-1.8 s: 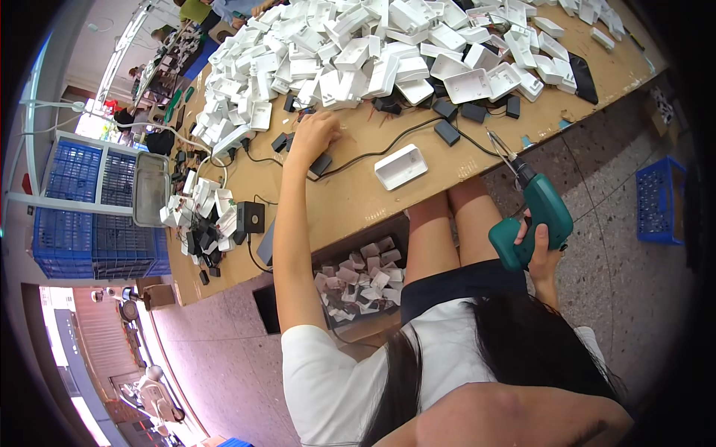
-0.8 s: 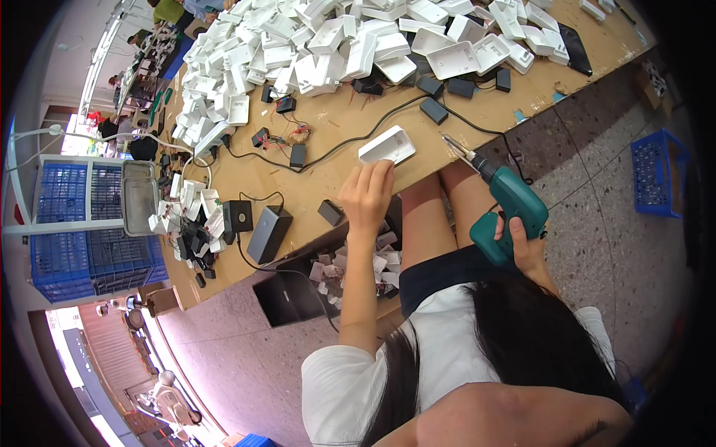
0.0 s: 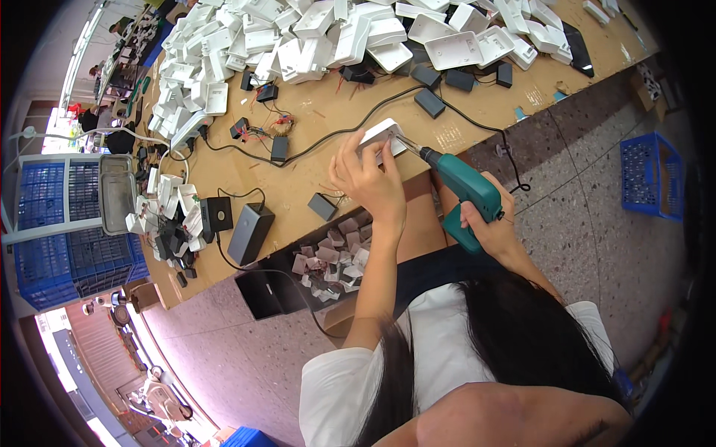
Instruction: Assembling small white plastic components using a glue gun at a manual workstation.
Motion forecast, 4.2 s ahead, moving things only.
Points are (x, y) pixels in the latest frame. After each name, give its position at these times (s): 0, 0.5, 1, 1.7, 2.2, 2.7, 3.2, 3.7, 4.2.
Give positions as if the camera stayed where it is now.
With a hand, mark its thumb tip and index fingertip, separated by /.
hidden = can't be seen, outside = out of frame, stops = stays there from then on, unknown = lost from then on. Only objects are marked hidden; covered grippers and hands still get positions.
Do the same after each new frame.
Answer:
green soldering gun: (467, 184) (461, 176) (460, 175) (454, 185) (454, 185) (454, 185) (479, 192) (493, 193) (491, 190)
left hand: (387, 142)/(381, 147) (386, 143)/(379, 147) (385, 142)/(379, 146) (385, 142)/(379, 144) (387, 142)/(382, 145) (387, 142)/(382, 144) (387, 143)/(381, 144) (346, 169)/(331, 172) (329, 175)/(315, 181)
right hand: (459, 204)/(463, 193) (455, 193)/(459, 186) (452, 195)/(458, 185) (449, 202)/(457, 187) (445, 202)/(457, 190) (446, 203)/(456, 186) (466, 214)/(472, 197) (482, 213)/(482, 200) (481, 209)/(481, 199)

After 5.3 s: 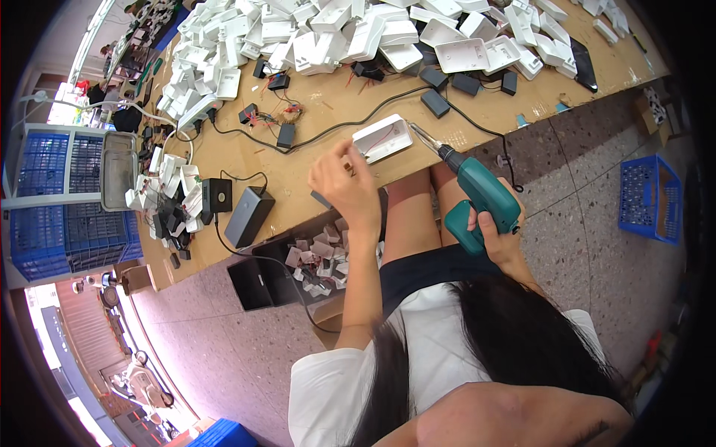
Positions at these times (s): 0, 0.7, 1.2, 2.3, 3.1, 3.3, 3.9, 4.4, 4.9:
green soldering gun: (487, 190) (489, 189) (486, 196) (477, 187) (467, 173) stops
small black module with wires: (321, 198) (324, 189) (328, 192) (331, 192) stops
left hand: (353, 150)/(350, 145) (375, 172)/(373, 163) (389, 182)/(391, 176) (390, 147)/(388, 145) (390, 140)/(385, 138) stops
right hand: (473, 211)/(475, 196) (477, 209)/(476, 198) (475, 216)/(477, 191) (471, 202)/(471, 194) (457, 190)/(461, 187) stops

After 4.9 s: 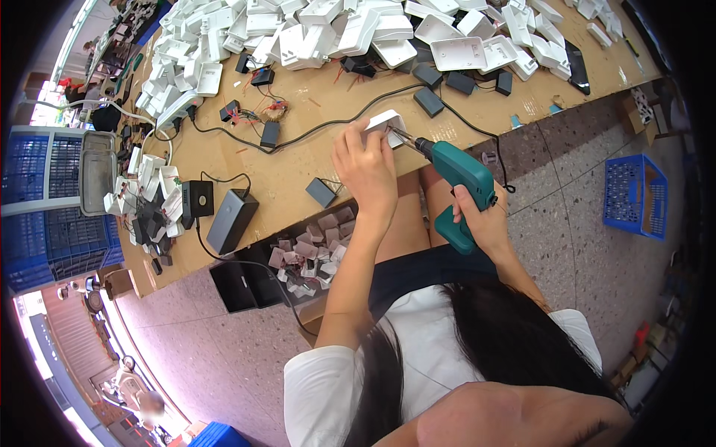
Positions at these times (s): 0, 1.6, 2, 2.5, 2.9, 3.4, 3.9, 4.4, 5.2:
green soldering gun: (462, 171) (465, 175) (478, 177) (511, 181) (515, 173) (512, 174) (520, 181) stops
white plastic housing: (381, 130) (382, 129) (383, 130) (380, 132) (195, 159) (158, 215) stops
white plastic housing: hidden hidden hidden hidden hidden (265, 52) (287, 46) (330, 140) (379, 142)
small black module with wires: (321, 192) (321, 191) (321, 191) (322, 189) (252, 215) (215, 235) (185, 251) stops
left hand: (383, 142)/(379, 138) (382, 142)/(378, 136) (383, 142)/(378, 136) (388, 155)/(361, 122) (205, 183)/(188, 166) (205, 110)/(190, 96) (304, 76)/(300, 42) (319, 140)/(342, 123) (384, 134)/(392, 112)
right hand: (452, 188)/(453, 183) (457, 189)/(453, 189) (471, 193)/(463, 190) (504, 198)/(490, 191) (516, 189)/(496, 179) (509, 189)/(491, 181) (518, 196)/(501, 186) (509, 195)/(493, 184) (508, 200)/(493, 186)

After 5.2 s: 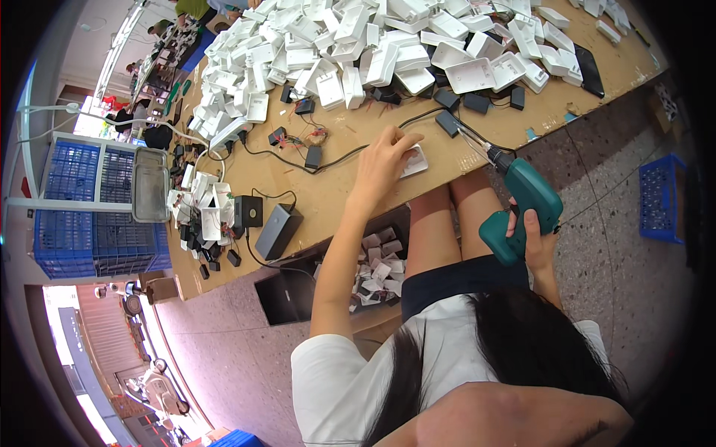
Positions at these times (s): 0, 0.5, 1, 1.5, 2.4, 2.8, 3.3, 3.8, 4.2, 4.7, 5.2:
green soldering gun: (533, 191) (533, 189) (532, 193) (521, 205) (475, 206) (471, 203) (471, 204) (467, 205) (466, 207) (497, 220) (518, 218)
small black module with wires: (313, 158) (313, 158) (307, 157) (319, 186) (340, 194) stops
left hand: (413, 155)/(418, 135) (278, 123)/(268, 128) (247, 135)/(248, 136) (373, 177)/(371, 175) (406, 166)/(403, 167) (408, 166)/(404, 167) (409, 166)/(404, 167) (408, 165)/(404, 167) (408, 165)/(403, 166) (408, 165)/(403, 167) (334, 209)/(329, 199)
right hand: (524, 209)/(512, 198) (527, 206)/(514, 197) (525, 211)/(511, 200) (514, 221)/(504, 212) (464, 223)/(471, 216) (461, 219)/(468, 213) (459, 219)/(467, 213) (453, 223)/(466, 218) (453, 225)/(464, 212) (483, 240)/(485, 227) (508, 235)/(503, 221)

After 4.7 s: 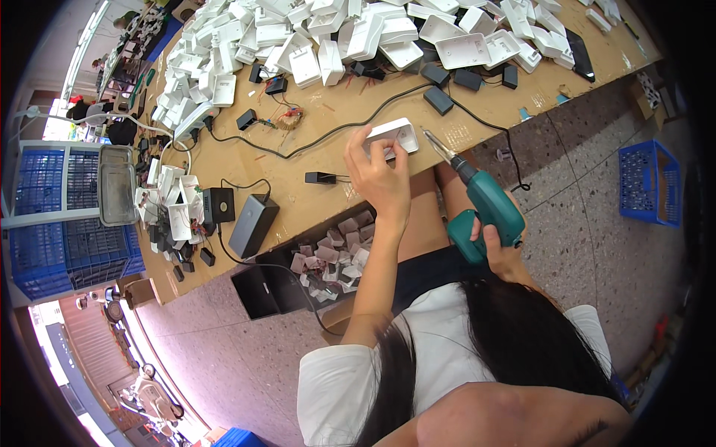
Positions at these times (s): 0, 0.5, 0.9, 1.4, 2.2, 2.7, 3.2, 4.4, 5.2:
green soldering gun: (493, 203) (514, 201) (509, 198) (508, 198) (493, 203) (471, 190) (464, 188) stops
left hand: (393, 145)/(388, 148) (313, 197)/(307, 186) (352, 199)/(360, 190) (368, 199)/(377, 192) (394, 151)/(395, 149) stops
right hand: (479, 224)/(480, 210) (505, 219)/(497, 204) (496, 217)/(491, 201) (496, 217)/(491, 202) (483, 224)/(481, 207) (464, 206)/(468, 198) (455, 204)/(460, 194) stops

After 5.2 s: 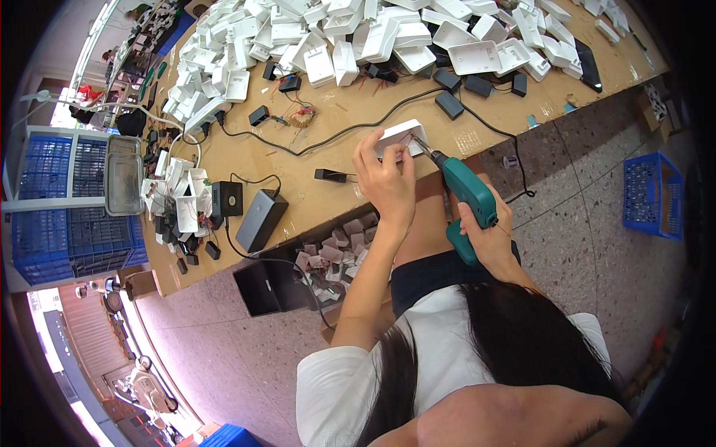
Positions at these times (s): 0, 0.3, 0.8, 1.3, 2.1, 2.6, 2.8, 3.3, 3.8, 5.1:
green soldering gun: (469, 189) (467, 190) (467, 187) (465, 187) (505, 204) (530, 199) (537, 199) (561, 185) (563, 152) (553, 155)
right hand: (457, 206)/(466, 199) (455, 208)/(465, 202) (461, 204)/(468, 197) (462, 202)/(466, 195) (494, 222)/(494, 214) (518, 216)/(524, 195) (527, 213)/(533, 196) (554, 200)/(548, 181) (561, 166)/(545, 149) (544, 161)/(543, 157)

